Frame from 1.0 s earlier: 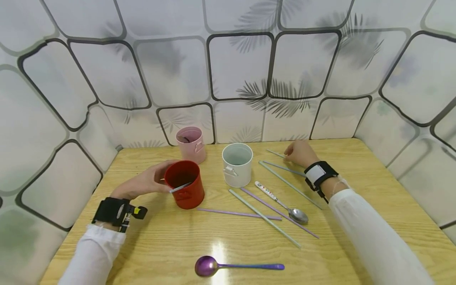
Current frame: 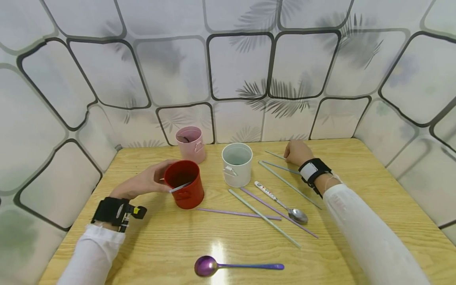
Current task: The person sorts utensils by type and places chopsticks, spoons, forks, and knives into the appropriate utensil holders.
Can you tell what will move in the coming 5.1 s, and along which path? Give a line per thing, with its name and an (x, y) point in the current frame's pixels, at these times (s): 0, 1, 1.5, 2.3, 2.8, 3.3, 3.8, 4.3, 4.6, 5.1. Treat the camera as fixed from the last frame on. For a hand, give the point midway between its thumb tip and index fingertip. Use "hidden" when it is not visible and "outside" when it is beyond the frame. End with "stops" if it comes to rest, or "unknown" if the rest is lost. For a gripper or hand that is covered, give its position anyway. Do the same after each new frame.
pale green chopstick: (282, 158) (281, 151) (276, 138) (260, 144) (239, 142) (221, 146) (190, 167) (178, 168) (175, 178) (173, 183)
right hand: (285, 159) (285, 150) (280, 140) (254, 134) (238, 139) (222, 148) (192, 168) (182, 175) (180, 183) (180, 187)

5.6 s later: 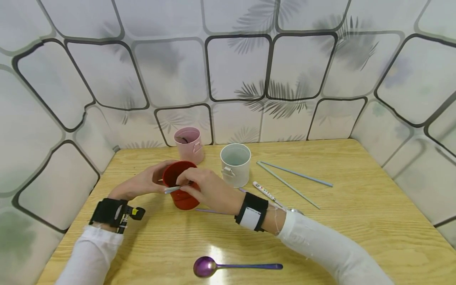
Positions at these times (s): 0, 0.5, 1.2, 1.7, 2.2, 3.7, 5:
light blue chopstick: (296, 173) (296, 173) (296, 173) (296, 173) (296, 173) (289, 171) (279, 167)
right hand: (181, 188) (193, 176) (250, 131) (267, 141) (277, 160) (282, 169) (283, 169)

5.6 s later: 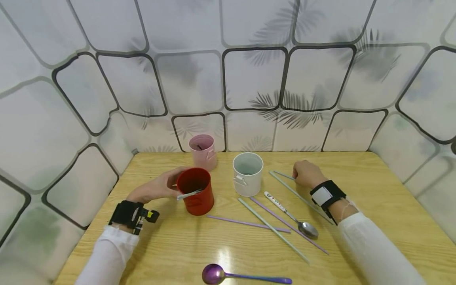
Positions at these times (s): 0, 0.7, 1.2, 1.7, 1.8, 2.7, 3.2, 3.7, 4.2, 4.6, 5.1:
light blue chopstick: (291, 178) (289, 154) (284, 148) (261, 149) (254, 150) (201, 172) (190, 175) (189, 185) (187, 191) (185, 195) (185, 195)
right hand: (296, 177) (290, 157) (283, 140) (260, 144) (254, 146) (203, 174) (194, 182) (194, 191) (193, 195) stops

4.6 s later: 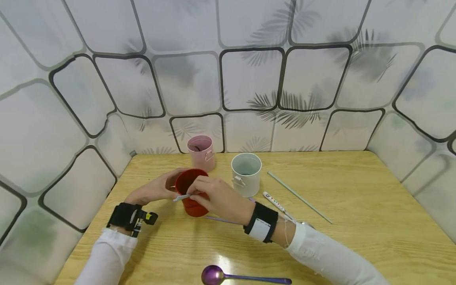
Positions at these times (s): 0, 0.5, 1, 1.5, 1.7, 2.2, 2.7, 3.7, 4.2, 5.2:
pale green chopstick: (299, 198) (299, 198) (299, 198) (299, 198) (299, 198) (299, 198) (299, 198) (299, 198) (299, 198) (291, 188)
right hand: (190, 198) (190, 196) (211, 190) (254, 171) (264, 170) (275, 170) (283, 167) (281, 172) (280, 178) (281, 180)

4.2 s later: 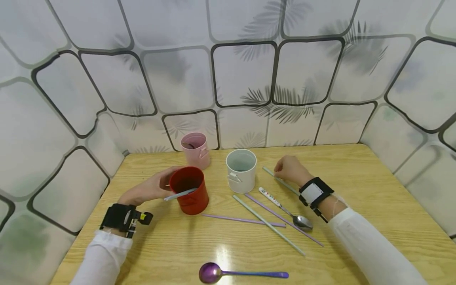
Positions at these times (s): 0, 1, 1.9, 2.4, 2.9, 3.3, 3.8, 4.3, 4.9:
pale green chopstick: (292, 190) (285, 184) (269, 143) (257, 134) (255, 146) (241, 141) (224, 151) (207, 166) (194, 174)
right hand: (275, 173) (276, 176) (271, 144) (257, 136) (250, 136) (242, 139) (226, 151) (207, 167) (196, 177)

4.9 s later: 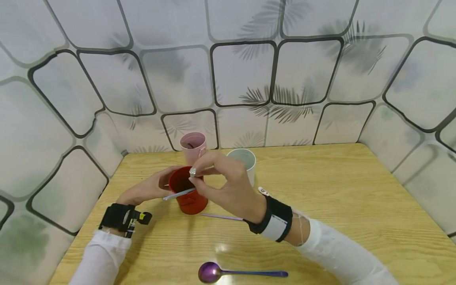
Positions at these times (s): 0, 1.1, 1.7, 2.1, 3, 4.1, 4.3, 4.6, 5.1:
pale green chopstick: (193, 173) (182, 179) (178, 190) stops
right hand: (195, 177) (185, 183) (183, 193) (184, 196) (219, 154) (252, 174) (255, 178) (256, 185) (256, 190)

